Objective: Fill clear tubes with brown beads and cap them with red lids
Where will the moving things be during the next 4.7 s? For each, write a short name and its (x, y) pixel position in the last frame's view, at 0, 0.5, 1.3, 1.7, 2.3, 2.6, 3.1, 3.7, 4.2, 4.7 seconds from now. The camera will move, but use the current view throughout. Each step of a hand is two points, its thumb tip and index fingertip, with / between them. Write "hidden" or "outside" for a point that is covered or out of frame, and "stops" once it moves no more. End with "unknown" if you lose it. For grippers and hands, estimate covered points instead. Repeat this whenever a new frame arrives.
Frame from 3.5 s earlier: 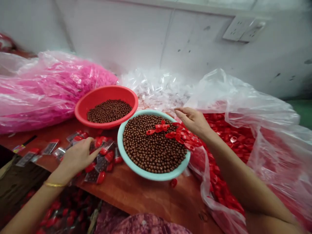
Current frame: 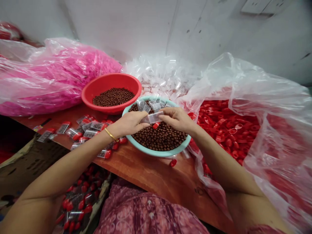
clear plastic tube: (155, 118) (140, 126) (150, 122) (156, 120) (153, 122) (152, 124) (151, 125) (150, 125) (149, 127) (151, 135)
red plastic lid: (156, 125) (156, 125) (171, 117) (176, 117) (168, 117) (164, 117) (162, 118) (155, 120) (153, 123) (156, 134)
left hand: (148, 124)/(145, 123) (139, 128)/(136, 128) (149, 129)/(150, 130) (158, 126)/(157, 120) (156, 131)/(156, 122) (157, 132)/(157, 126) (156, 130)/(156, 128) (155, 130)/(156, 126) (157, 133)/(154, 130) (152, 140)/(151, 140)
right hand: (161, 116)/(159, 121) (158, 124)/(154, 120) (173, 118)/(171, 117) (174, 119)/(173, 115) (170, 122)/(163, 117) (159, 122)/(157, 119) (156, 124)/(161, 126) (157, 122)/(150, 117) (154, 125)/(149, 123) (154, 106)/(140, 106)

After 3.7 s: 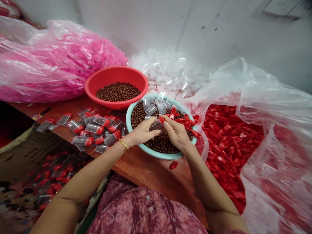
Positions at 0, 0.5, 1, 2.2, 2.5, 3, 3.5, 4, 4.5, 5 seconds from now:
clear plastic tube: (156, 125) (155, 127) (156, 135) hidden hidden hidden hidden hidden hidden hidden
red plastic lid: (161, 120) (159, 123) (161, 134) hidden hidden hidden hidden hidden hidden hidden
clear plastic tube: hidden (149, 119) (149, 119) (153, 118) (149, 118) (153, 121) (158, 124) (158, 125) (155, 126) (155, 128)
red plastic lid: hidden hidden hidden (165, 117) (163, 115) (189, 110) (180, 117) (169, 118) (161, 121) (161, 125)
left hand: (161, 131)/(161, 126) (163, 134)/(159, 130) (157, 141)/(155, 140) (154, 122)/(148, 118) (146, 121)/(145, 119) (159, 126)/(159, 127) (160, 130)/(163, 124) (161, 131)/(164, 126) (161, 133)/(159, 129) (162, 136)/(155, 135)
right hand: (164, 123)/(157, 116) (160, 126)/(154, 122) (163, 106)/(146, 104) (171, 116)/(166, 115) (170, 113)/(168, 115) (186, 115)/(185, 109) (181, 122)/(175, 118) (172, 121)/(166, 114) (164, 127)/(158, 116) (170, 116)/(159, 121)

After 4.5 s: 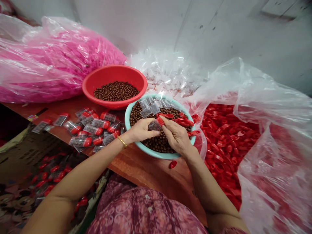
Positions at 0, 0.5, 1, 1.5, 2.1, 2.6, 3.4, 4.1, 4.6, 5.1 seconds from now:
clear plastic tube: (154, 126) (155, 128) (153, 134) (106, 118) hidden hidden hidden hidden hidden hidden
red plastic lid: (160, 121) (160, 125) (158, 133) (108, 113) stops
clear plastic tube: hidden hidden hidden (146, 112) (148, 112) (151, 115) (158, 122) (156, 123) (155, 125) (154, 128)
red plastic lid: (194, 133) (194, 133) (194, 133) (194, 133) (194, 128) (188, 125) (177, 119) (166, 120) (160, 119) (158, 123)
left hand: (160, 133)/(158, 129) (161, 136)/(155, 135) (153, 139)/(151, 138) (111, 120)/(105, 117) (147, 115)/(144, 113) (155, 127)/(156, 129) (163, 128)/(161, 124) (161, 129)/(161, 127) (162, 130)/(160, 127) (162, 132)/(157, 132)
right hand: (163, 127)/(157, 116) (169, 116)/(158, 121) (153, 111)/(143, 104) (204, 133)/(200, 124) (186, 127)/(189, 123) unknown

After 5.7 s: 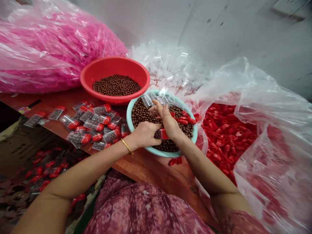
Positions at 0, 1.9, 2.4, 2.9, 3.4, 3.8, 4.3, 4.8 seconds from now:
clear plastic tube: hidden hidden (166, 119) (161, 120) (159, 123) (157, 125) (159, 128) (158, 135)
red plastic lid: hidden (188, 113) (188, 111) (189, 111) (166, 118) (163, 121) (164, 126) (164, 134)
left hand: (159, 138)/(157, 134) (144, 119)/(142, 123) (167, 127)/(167, 121) (167, 129)/(165, 122) (165, 132)/(163, 127) (159, 131)/(158, 129) (160, 135)/(155, 134) (160, 139)/(157, 137)
right hand: (166, 102)/(150, 100) (191, 116)/(183, 111) (189, 115)/(185, 109) (188, 116)/(182, 110) (170, 121)/(163, 115) (165, 127)/(157, 117) (176, 105)/(159, 114) (165, 111)/(151, 102)

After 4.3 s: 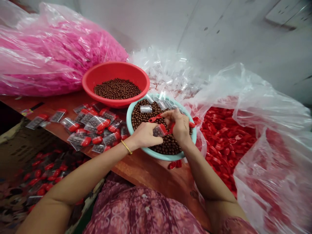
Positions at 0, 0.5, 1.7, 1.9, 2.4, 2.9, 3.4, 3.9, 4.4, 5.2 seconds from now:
clear plastic tube: (158, 131) (157, 138) hidden hidden hidden hidden hidden hidden hidden hidden
red plastic lid: (163, 129) (162, 137) hidden hidden hidden hidden hidden hidden hidden hidden
clear plastic tube: (146, 109) (146, 109) (147, 111) (150, 119) (164, 121) (159, 121) (159, 124) (156, 127) (158, 134) (111, 119)
red plastic lid: (155, 118) (155, 118) (168, 113) (181, 118) (180, 116) (179, 114) (164, 119) (162, 123) (165, 134) (117, 120)
left hand: (159, 138)/(154, 137) (159, 143)/(156, 140) (146, 113)/(144, 109) (147, 120)/(144, 119) (164, 124)/(165, 124) (163, 130)/(163, 124) (162, 132)/(159, 130) (163, 133)/(157, 132) (163, 143)/(156, 140) (111, 120)/(106, 118)
right hand: (174, 109)/(158, 117) (163, 115)/(150, 106) (171, 118)/(167, 117) (182, 120)/(180, 119) unknown

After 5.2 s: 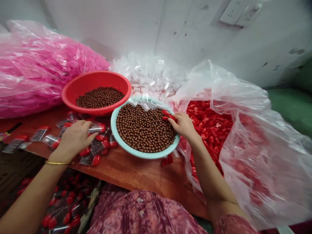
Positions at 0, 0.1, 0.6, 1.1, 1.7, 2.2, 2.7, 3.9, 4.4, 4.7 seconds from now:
clear plastic tube: (133, 103) (133, 103) (134, 101) (137, 110) (141, 119) (144, 122) (141, 127) (139, 138) (90, 128) hidden
red plastic lid: (167, 118) (166, 117) (150, 126) (143, 126) (165, 107) (163, 114) (144, 120) (144, 137) (97, 126) hidden
red plastic lid: (167, 113) (165, 113) (164, 118) (169, 120) (169, 120) (169, 120) (169, 120) (169, 120) (167, 119) (161, 124)
left hand: (95, 130)/(91, 128) (99, 128)/(96, 124) (130, 103)/(130, 104) (132, 115)/(128, 121) (139, 124)/(142, 125) (149, 128)/(148, 124) (146, 132)/(143, 132) (142, 142)/(139, 141) (100, 127)/(94, 123) (133, 107)/(130, 109)
right hand: (168, 118)/(169, 119) (167, 117)/(167, 118) (154, 129)/(155, 122) (145, 129)/(145, 127) (165, 112)/(166, 112) (160, 116)/(158, 115) (150, 126)/(142, 115) (139, 114)/(127, 108) (170, 120)/(168, 119) (166, 121)/(160, 119)

